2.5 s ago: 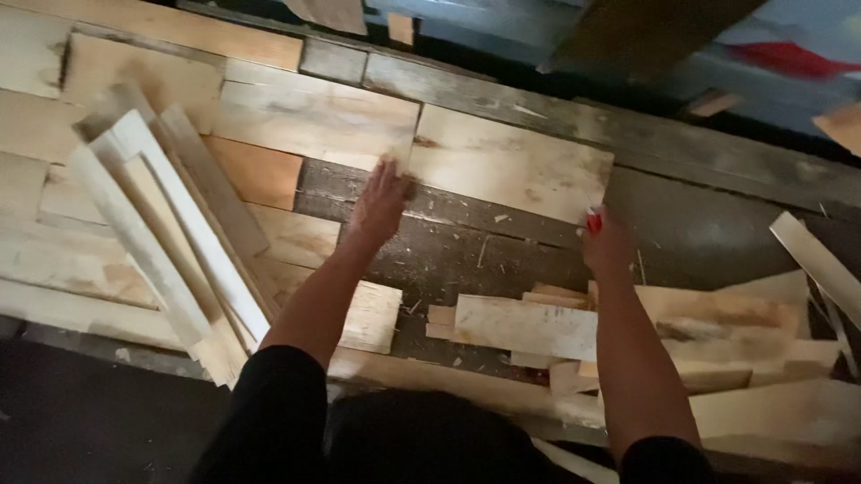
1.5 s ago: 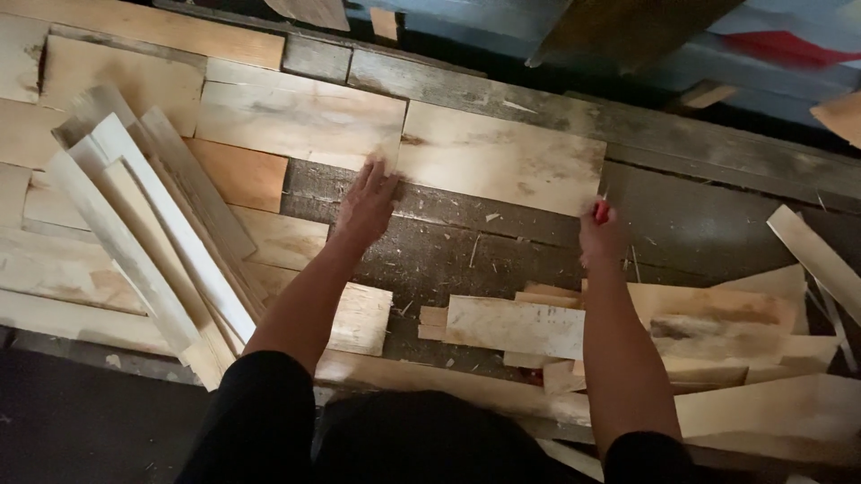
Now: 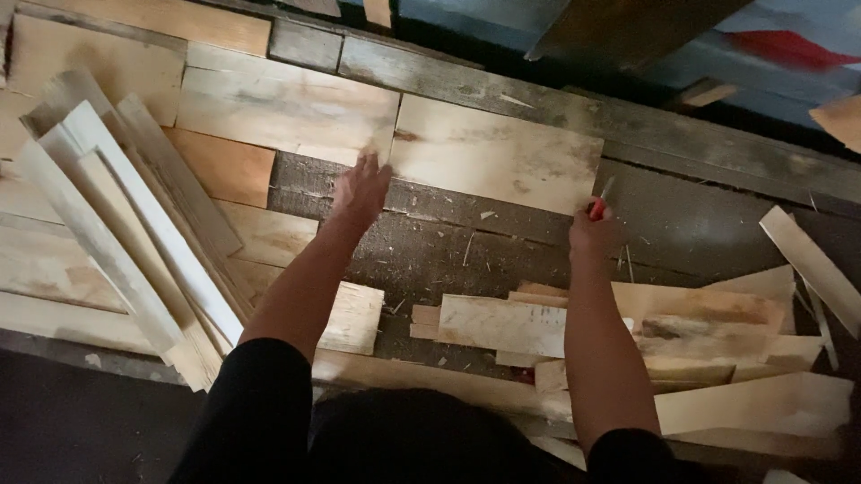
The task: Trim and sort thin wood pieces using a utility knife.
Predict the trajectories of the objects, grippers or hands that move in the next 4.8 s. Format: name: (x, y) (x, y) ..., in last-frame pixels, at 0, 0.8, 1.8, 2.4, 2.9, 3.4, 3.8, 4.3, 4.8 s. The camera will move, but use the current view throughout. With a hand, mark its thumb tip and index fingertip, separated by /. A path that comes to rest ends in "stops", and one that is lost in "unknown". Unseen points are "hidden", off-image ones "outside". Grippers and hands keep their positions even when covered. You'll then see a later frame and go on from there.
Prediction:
red utility knife: (597, 207) (596, 206) (625, 321) (633, 358) (625, 405) (506, 342) (496, 309) (496, 252) (495, 223)
short speckled wood strip: (511, 327) (511, 327) (511, 327) (541, 343) (562, 321) (407, 244) (361, 268) (378, 205) (367, 194)
left hand: (376, 181)/(385, 168) (369, 184)/(379, 166) (386, 250)/(383, 260) (447, 327)/(448, 317) (440, 329)/(440, 323) (447, 350)/(441, 341) (339, 269)/(330, 272) (258, 223)/(261, 217) (256, 223)/(266, 200)
right hand: (580, 212)/(595, 200) (580, 206)/(596, 202) (610, 320)/(617, 313) (618, 357)/(625, 358) (654, 371)/(654, 352) (481, 337)/(487, 325) (470, 300)/(479, 292) (479, 241)/(488, 232) (480, 216)/(484, 207)

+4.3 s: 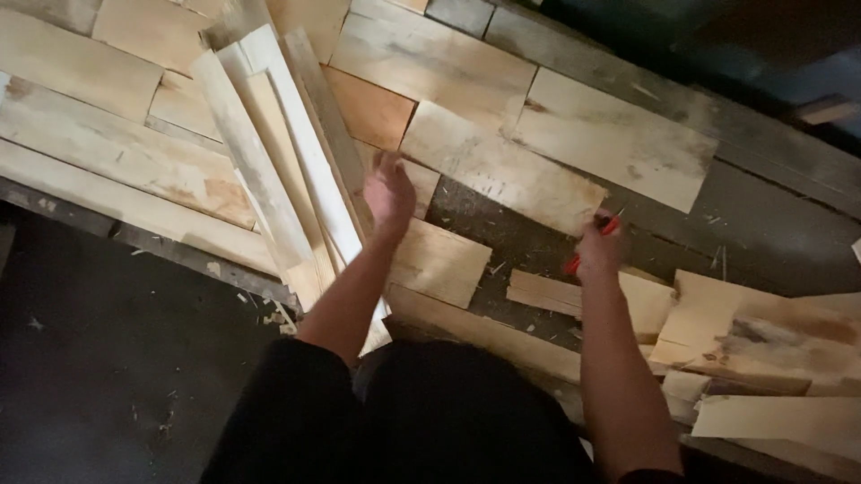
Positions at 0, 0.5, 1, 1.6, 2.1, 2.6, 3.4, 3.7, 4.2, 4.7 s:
red utility knife: (603, 233) (598, 208) stops
left hand: (397, 162)/(401, 157) (389, 164)/(402, 145) (392, 167)/(402, 145) (391, 165)/(404, 143) (394, 156)/(408, 143) (394, 153)/(409, 144) (394, 153)/(408, 143) (392, 156)/(408, 142) (402, 148)/(407, 128) (397, 148)/(403, 133)
right hand: (588, 220)/(597, 213) (584, 200)/(590, 192) (577, 195)/(582, 191) stops

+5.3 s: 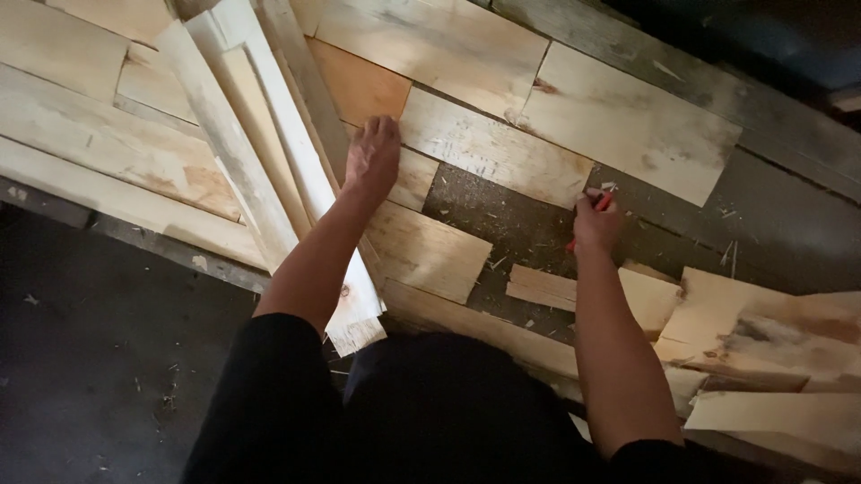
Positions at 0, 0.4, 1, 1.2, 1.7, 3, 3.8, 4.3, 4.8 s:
red utility knife: (601, 203) (600, 202) (611, 244) (592, 261) (571, 280) (551, 302) (428, 282) (389, 279) (349, 302)
short speckled wood strip: (495, 148) (492, 150) (488, 188) stops
stack of long thin wood strips: (265, 155) (265, 155) (270, 158) (268, 174) (255, 175) (262, 177) (245, 193) (248, 201) (247, 200)
left hand: (384, 154)/(388, 123) (391, 151)/(386, 126) (302, 180)/(265, 172) (316, 221)/(235, 205) (268, 224)/(221, 208) (292, 206)/(254, 183) (230, 221)/(237, 188) (263, 229)/(248, 191) (265, 234)/(247, 194)
right hand: (581, 195)/(589, 193) (581, 194)/(588, 192) (603, 219)/(606, 215) (578, 243)/(579, 237) (553, 266)/(555, 258) (529, 293)/(534, 285) (402, 292)/(400, 270) (366, 276)/(367, 268) (327, 313)/(312, 276)

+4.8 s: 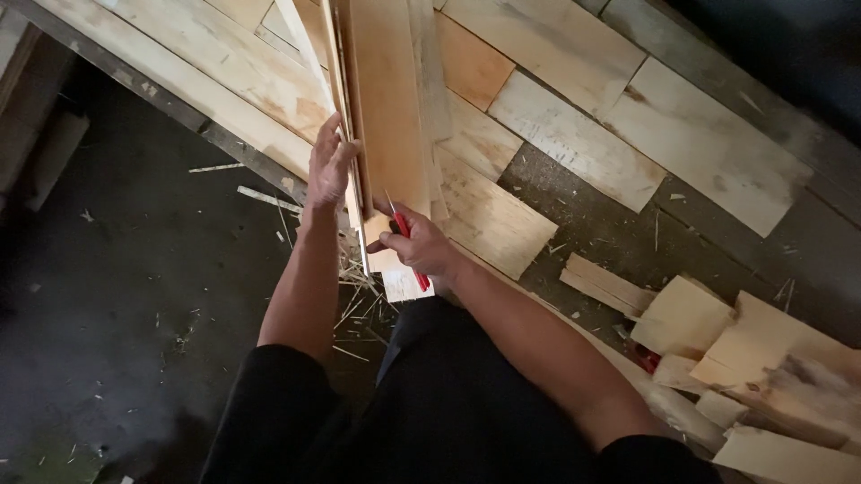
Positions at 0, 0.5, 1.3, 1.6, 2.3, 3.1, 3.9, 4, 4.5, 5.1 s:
red utility knife: (404, 231) (436, 222) (412, 229) (466, 225) (418, 244) (507, 241) (564, 278) (562, 275) (554, 268) (550, 270)
long tapered wood strip: (402, 284) (402, 284) (402, 284) (402, 284) (392, 250) (456, 223) (506, 261) stops
stack of long thin wood strips: (344, 108) (343, 104) (346, 103) (340, 109) (337, 106) (350, 77) (359, 22) stops
bunch of wide whitish wood pieces: hidden hidden (386, 116) (386, 116) (386, 116) (425, 113) (479, 122) (483, 112) (455, 94) (432, 93)
left hand: (354, 139)/(337, 113) (363, 162)/(343, 109) (360, 157)/(349, 100) (355, 154)/(343, 101) (363, 144)/(349, 92) (365, 127)/(354, 80) (441, 141)/(425, 133) (447, 157)/(438, 154) (422, 159)/(423, 165) (397, 150)/(401, 159)
right hand: (383, 235)/(375, 200) (419, 226)/(423, 201) (392, 231)/(384, 201) (450, 220)/(451, 205) (409, 256)/(408, 238) (502, 250)/(492, 222) (547, 282)/(540, 259) (544, 280)/(538, 255) (536, 271)/(535, 246) (534, 273)/(533, 246)

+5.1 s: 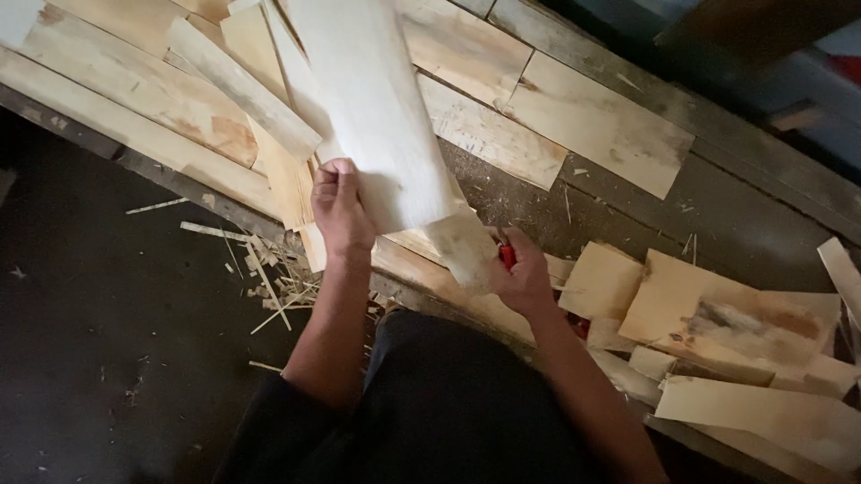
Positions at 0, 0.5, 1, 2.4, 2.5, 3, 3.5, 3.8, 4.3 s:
red utility knife: (507, 254) (524, 268) (537, 277) (626, 238) (643, 242) (764, 287) (746, 293) (739, 291) (778, 259)
short speckled wood strip: (490, 134) (490, 134) (490, 134) (490, 134) (490, 134) (496, 114) (489, 126) (481, 129) (463, 101)
long tapered wood strip: (460, 242) (451, 155) (512, 148) (602, 200) (610, 209) (678, 210) (664, 218) (658, 214) (672, 147)
bunch of wide whitish wood pieces: (370, 108) (286, 88) (274, 133) (277, 141) stops
left hand: (347, 163)/(352, 171) (279, 147)/(290, 150) (271, 177)/(269, 181) (478, 180)/(469, 182) (473, 130)/(473, 136) (470, 149)/(482, 126) (465, 152)/(479, 123) (464, 147)/(483, 119) (443, 129)/(450, 95)
right hand: (493, 259)/(489, 235) (506, 269)/(501, 246) (515, 268)/(521, 250) (625, 229)/(633, 216) (641, 238)/(650, 228) (748, 280)/(759, 284) (735, 281)/(737, 286) (723, 280)/(732, 287) (775, 236)/(778, 250)

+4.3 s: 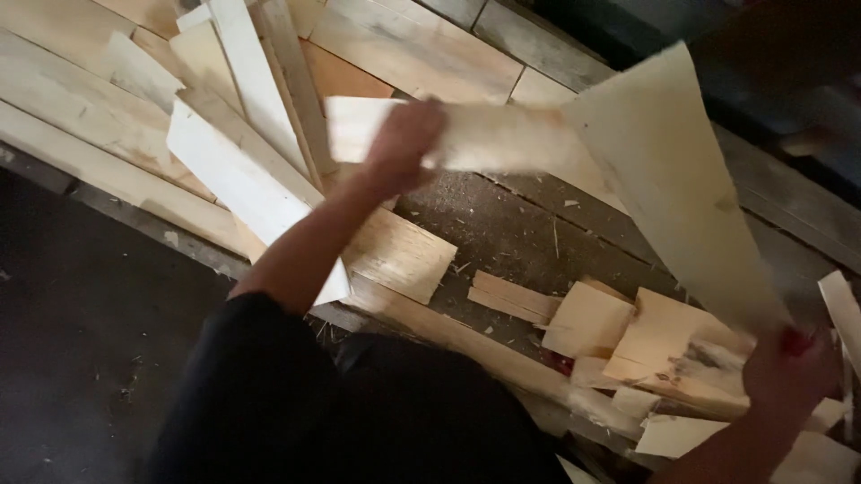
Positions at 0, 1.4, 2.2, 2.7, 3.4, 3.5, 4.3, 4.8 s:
red utility knife: (794, 343) (599, 175) (598, 176) (597, 177) (605, 191) (617, 204) (570, 230) (574, 230)
short speckled wood strip: (451, 134) (245, 58) stops
long tapered wood strip: (686, 208) (541, 177) (539, 174) (542, 175) (537, 178) (533, 178) (541, 189) (539, 186)
left hand: (428, 163)/(437, 124) (376, 132)/(383, 122) (369, 137)/(387, 126) (374, 133)/(388, 126) (377, 139)/(391, 131) (373, 143)/(386, 135) (400, 135)/(395, 125) (524, 223)/(549, 206)
right hand: (795, 318)/(796, 330) (582, 178)/(600, 191) (582, 182)/(599, 191) (581, 182)/(598, 191) (592, 189)/(615, 179) (601, 207)/(626, 198) (558, 231)/(573, 217) (560, 232)/(574, 215)

